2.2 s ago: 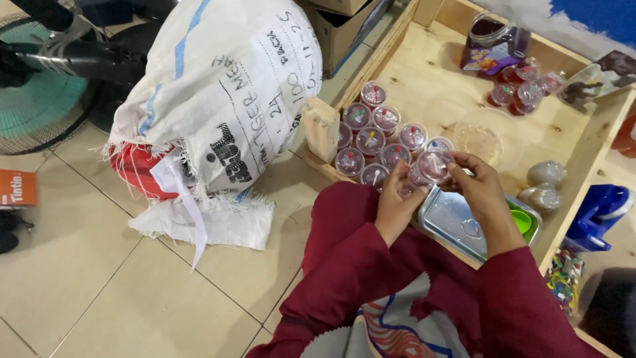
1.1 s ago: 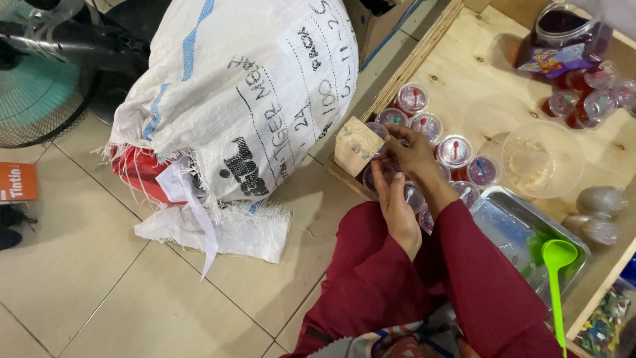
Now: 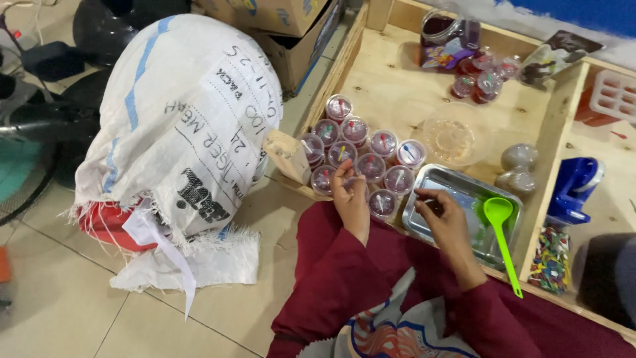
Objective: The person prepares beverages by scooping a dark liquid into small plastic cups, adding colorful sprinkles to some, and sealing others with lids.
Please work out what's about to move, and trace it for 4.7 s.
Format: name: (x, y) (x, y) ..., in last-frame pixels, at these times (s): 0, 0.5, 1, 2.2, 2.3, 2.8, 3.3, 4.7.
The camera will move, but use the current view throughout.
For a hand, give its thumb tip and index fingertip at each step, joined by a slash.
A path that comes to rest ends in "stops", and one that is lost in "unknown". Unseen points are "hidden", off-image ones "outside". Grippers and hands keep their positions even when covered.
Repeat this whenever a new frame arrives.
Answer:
clear plastic cup with hinged lid: (523, 183) (523, 183) (523, 183) (523, 183) (523, 183) (528, 184) (577, 209) (511, 302)
left hand: (365, 178)/(350, 162) (467, 236)/(467, 238) (475, 249)/(484, 220) (483, 239)/(479, 217) (484, 239)/(479, 218) (483, 240)/(479, 218) (485, 243)/(486, 221) (522, 338)/(504, 265)
right hand: (417, 203)/(417, 192) (452, 258)/(452, 248) (504, 257)/(506, 245) (517, 190)/(525, 172) (514, 192)/(523, 173) (528, 195)/(535, 175) (596, 222)/(598, 201) (532, 321)/(512, 292)

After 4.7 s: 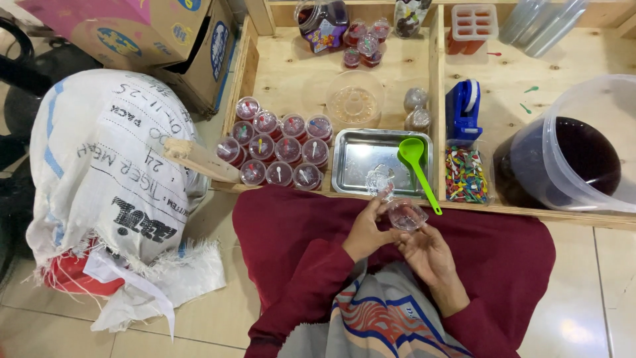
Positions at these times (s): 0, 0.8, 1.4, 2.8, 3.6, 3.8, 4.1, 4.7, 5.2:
clear plastic cup with hinged lid: (403, 214) (379, 197) (379, 197) (602, 139) stops
green plastic ladle: (418, 171) (418, 171) (427, 167) (585, 165) (584, 158) (591, 180) (598, 161) (620, 155) outside
left hand: (411, 237)/(391, 186) (387, 211)/(374, 184) (388, 211)/(375, 184) (604, 157)/(602, 120) (600, 154)/(599, 121) (599, 155)/(598, 122) (603, 154)/(601, 123) (608, 157)/(601, 128) (608, 156)/(597, 129)
right hand: (425, 223)/(407, 206) (441, 203)/(445, 191) (461, 166)/(450, 164) (592, 160)/(596, 161) (593, 151)/(598, 152) (601, 164)/(598, 170) (618, 152)/(608, 148) outside outside

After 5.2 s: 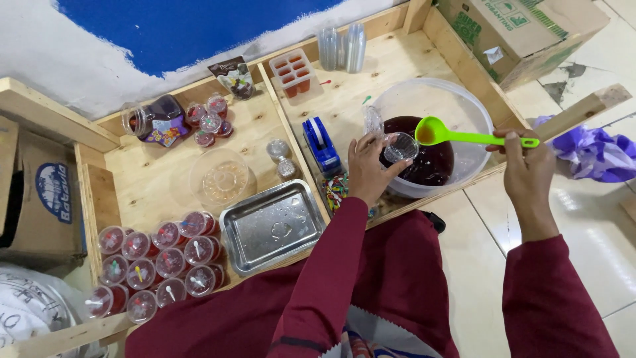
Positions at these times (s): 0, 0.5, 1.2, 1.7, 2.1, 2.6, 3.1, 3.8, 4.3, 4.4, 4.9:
green plastic ladle: (467, 137) (470, 143) (458, 142) (441, 139) (468, 137) (462, 148) (439, 159) (447, 143) (491, 133) (488, 140) (450, 158)
right hand: (511, 130)/(493, 133) (527, 151)/(509, 151) (495, 178)/(483, 181) (452, 143)/(451, 138) (509, 131)/(495, 132) (515, 166)/(495, 167) (464, 204)/(459, 204) (466, 141)/(464, 136) (544, 141)/(525, 140) (538, 150)/(516, 152) (473, 198)/(467, 198)

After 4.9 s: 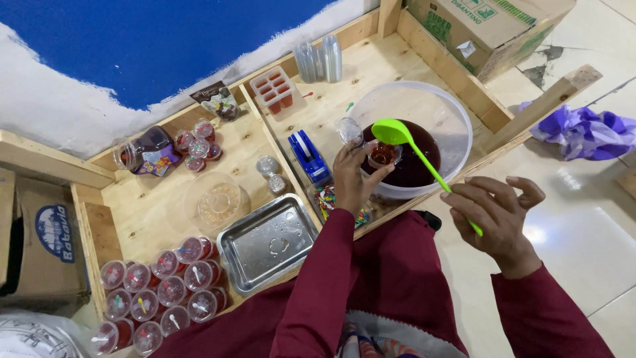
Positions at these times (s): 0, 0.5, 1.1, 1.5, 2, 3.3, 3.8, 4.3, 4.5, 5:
green plastic ladle: (423, 161) (426, 138) (448, 133) (442, 145) (415, 164) (453, 136) (409, 165) (427, 138) (424, 143) (455, 134)
right hand: (451, 199)/(444, 200) (435, 142)/(435, 136) (488, 127)/(474, 129) (487, 155)/(472, 159) (448, 213)/(438, 209) (508, 148)/(490, 150) (436, 212)/(431, 211) (443, 149)/(441, 151) (433, 149)/(434, 148) (500, 135)/(483, 134)

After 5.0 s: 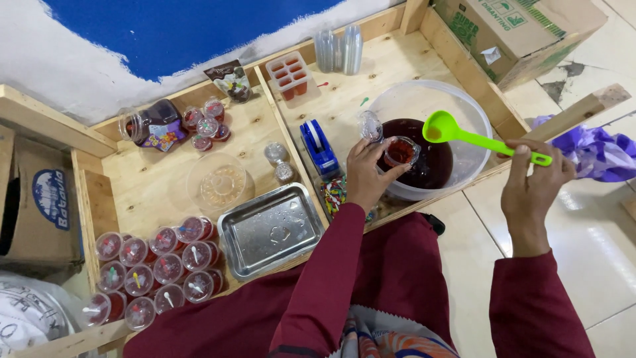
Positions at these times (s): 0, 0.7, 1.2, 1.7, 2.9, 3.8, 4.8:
clear plastic cup with hinged lid: (400, 152) (400, 153) (399, 149) (312, 187) (262, 245) (273, 236) (278, 239)
green plastic ladle: (477, 140) (436, 169) (483, 164) (400, 198) (266, 235) stops
left hand: (407, 166)/(393, 139) (407, 167)/(392, 139) (406, 164)/(391, 135) (322, 200)/(301, 176) (276, 256)/(255, 237) (245, 242)/(252, 237) (270, 241)/(266, 234)
right hand: (525, 146)/(507, 143) (460, 219)/(453, 214) (542, 207)/(526, 196) (447, 225)/(438, 221) (288, 242)/(286, 230) (274, 226)/(271, 222) (279, 225)/(279, 227)

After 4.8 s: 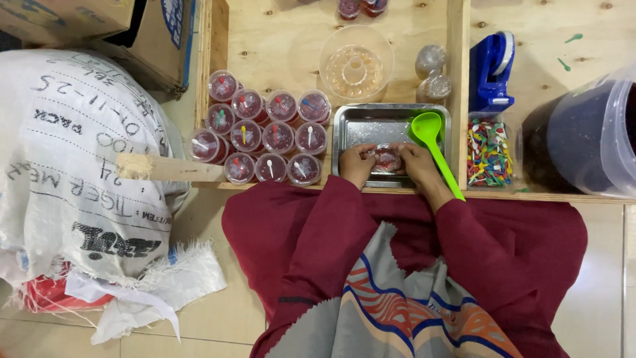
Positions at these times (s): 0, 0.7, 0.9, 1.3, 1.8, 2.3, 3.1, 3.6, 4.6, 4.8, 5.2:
right hand: (397, 145)/(392, 147) (392, 152)/(392, 148) (392, 152)/(391, 148) (392, 152)/(392, 148) (388, 158)/(393, 149) stops

